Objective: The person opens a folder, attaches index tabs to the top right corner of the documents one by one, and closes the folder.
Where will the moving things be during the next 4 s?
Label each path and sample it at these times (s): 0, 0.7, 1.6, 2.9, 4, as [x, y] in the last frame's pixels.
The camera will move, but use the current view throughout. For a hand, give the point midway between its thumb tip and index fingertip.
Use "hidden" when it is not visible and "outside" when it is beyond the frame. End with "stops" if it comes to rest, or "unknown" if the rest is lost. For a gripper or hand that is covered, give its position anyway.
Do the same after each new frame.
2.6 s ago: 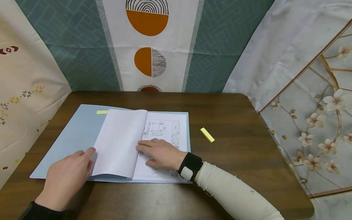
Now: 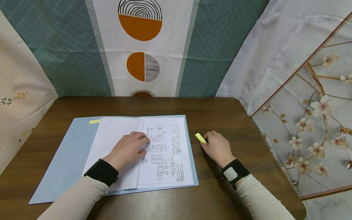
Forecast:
yellow index tab pad: [201, 139] [202, 137] [187, 138] [181, 138] [182, 137]
left hand: [145, 148] [145, 147] [150, 148] [175, 143] [175, 140]
right hand: [202, 143] [204, 141] [186, 140] [179, 141] [180, 141]

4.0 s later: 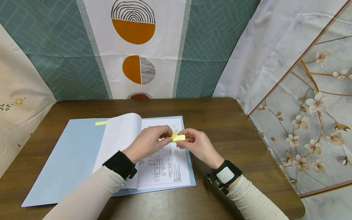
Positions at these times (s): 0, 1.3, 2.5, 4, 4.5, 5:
yellow index tab pad: [177, 138] [177, 135] [174, 137] [168, 139] [165, 139] [165, 139]
single yellow index tab: hidden hidden hidden [178, 133] [181, 125] [180, 119]
left hand: [171, 141] [170, 141] [168, 141] [163, 142] [159, 143] [159, 143]
right hand: [176, 141] [178, 138] [176, 137] [179, 133] [181, 123] [180, 118]

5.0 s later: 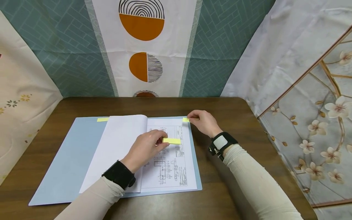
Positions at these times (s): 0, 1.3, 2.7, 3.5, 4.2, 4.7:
right hand: [187, 119] [185, 121] [184, 121] [184, 125] [174, 145] [174, 147]

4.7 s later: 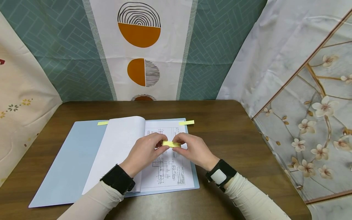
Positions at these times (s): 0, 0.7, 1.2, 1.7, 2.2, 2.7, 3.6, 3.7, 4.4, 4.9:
yellow index tab pad: [172, 144] [192, 141] [206, 143] stops
left hand: [166, 147] [169, 155] [177, 179] [177, 183] [177, 185] [177, 186] [176, 187] [176, 185] [181, 189] [180, 187]
right hand: [172, 148] [193, 145] [206, 146] [210, 148] [209, 149] [209, 149] [209, 149] [209, 149] [209, 145] [208, 144]

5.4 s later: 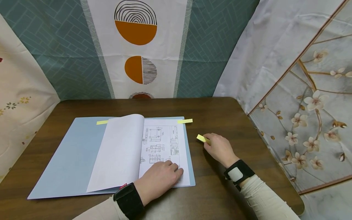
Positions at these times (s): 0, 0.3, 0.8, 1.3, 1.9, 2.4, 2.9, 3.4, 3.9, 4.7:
single yellow index tab: [185, 121] [185, 121] [185, 121] [185, 121] [185, 121] [185, 121] [185, 121] [185, 121] [185, 121] [160, 97]
white document page: [162, 150] [162, 150] [163, 148] [162, 146] [162, 146] [160, 145] [160, 144] [159, 144] [159, 144] [150, 141]
left hand: [177, 179] [178, 182] [173, 178] [174, 176] [176, 176] [176, 176] [177, 171] [173, 172] [172, 168] [136, 159]
right hand: [203, 141] [203, 141] [204, 142] [199, 144] [184, 148] [181, 158] [181, 156] [178, 156] [179, 156] [163, 152]

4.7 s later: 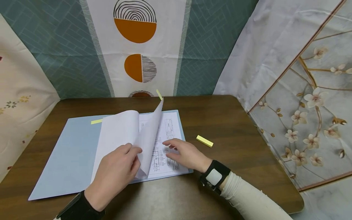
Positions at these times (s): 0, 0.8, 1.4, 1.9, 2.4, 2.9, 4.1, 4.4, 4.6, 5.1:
yellow index tab pad: [205, 141] [205, 141] [205, 141] [205, 141] [202, 140] [200, 139] [180, 137] [166, 139] [161, 139] [158, 141]
single yellow index tab: [159, 95] [94, 120] stops
white document page: [150, 139] [117, 145] [111, 147] stops
left hand: [136, 157] [101, 176] [119, 142] [143, 137] [142, 141] [142, 142] [155, 142] [160, 144] [161, 146] [159, 148]
right hand: [163, 150] [138, 157] [135, 160] [136, 167] [177, 147] [202, 142] [183, 142] [170, 145] [165, 146] [164, 149]

